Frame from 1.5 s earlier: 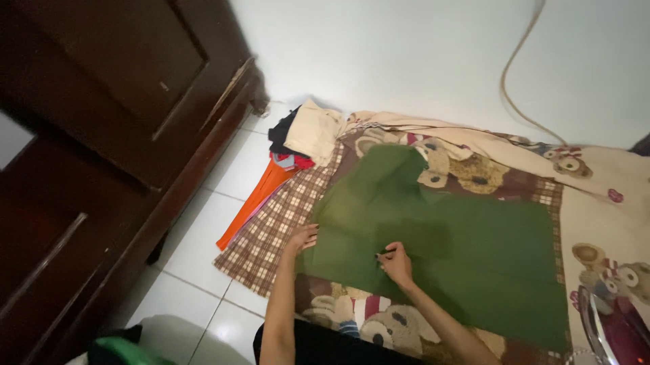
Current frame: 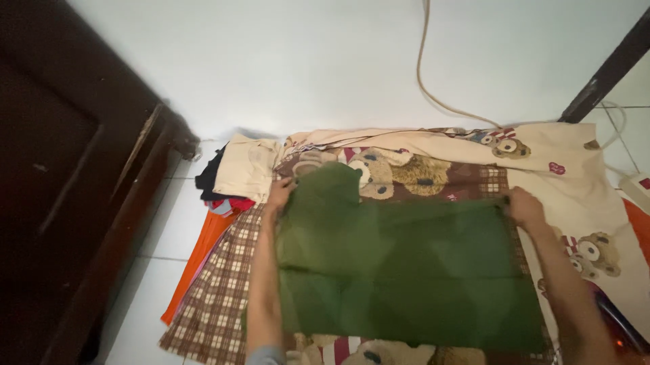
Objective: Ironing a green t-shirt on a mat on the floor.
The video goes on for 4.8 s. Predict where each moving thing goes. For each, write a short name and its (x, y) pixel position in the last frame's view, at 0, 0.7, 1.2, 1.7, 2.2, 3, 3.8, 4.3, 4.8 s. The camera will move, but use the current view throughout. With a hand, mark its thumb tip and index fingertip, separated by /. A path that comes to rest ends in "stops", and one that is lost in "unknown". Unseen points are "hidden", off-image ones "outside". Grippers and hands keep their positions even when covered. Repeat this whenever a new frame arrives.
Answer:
green t-shirt: (401, 259) (398, 280) (398, 284) (390, 287) (394, 284) (399, 283) (401, 292) (408, 290) (394, 306)
left hand: (297, 182)/(296, 178) (280, 246)/(283, 243) (278, 255)/(275, 249) (269, 232)/(274, 226) (282, 262)/(277, 262) (289, 268)/(279, 259) (281, 264)/(277, 249) (286, 251)/(270, 242) (531, 308)/(528, 284)
right hand: (508, 205)/(502, 193) (519, 249)/(513, 249) (507, 268)/(516, 262) (487, 247)/(491, 226) (482, 242)/(489, 219) (466, 255)/(481, 234) (508, 293)/(529, 274) (527, 323)/(563, 326) (533, 323)/(525, 319)

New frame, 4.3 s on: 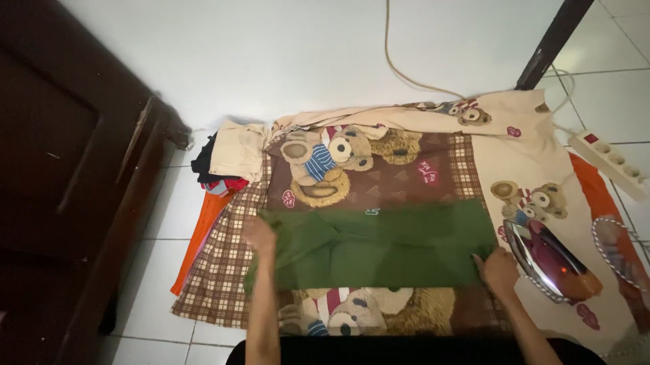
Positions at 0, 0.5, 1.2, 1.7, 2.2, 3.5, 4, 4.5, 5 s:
green t-shirt: (376, 246) (362, 257) (333, 239) (316, 247) (316, 246) (332, 239) (356, 243) (357, 239) (212, 249)
left hand: (263, 223)/(249, 216) (471, 240)/(468, 221) (344, 193)/(343, 178) (267, 236)/(259, 235) (294, 234)/(290, 217) (335, 236)/(342, 227) (304, 241)/(326, 243) (317, 272)/(320, 264) (139, 229)/(153, 229)
right hand: (473, 256)/(501, 253) (474, 252)/(469, 251) (339, 226)/(349, 198) (345, 207)/(346, 203) (342, 214)/(350, 197) (356, 272)/(333, 251) (386, 290)/(380, 279) (393, 259)/(391, 257) (235, 208)/(232, 210)

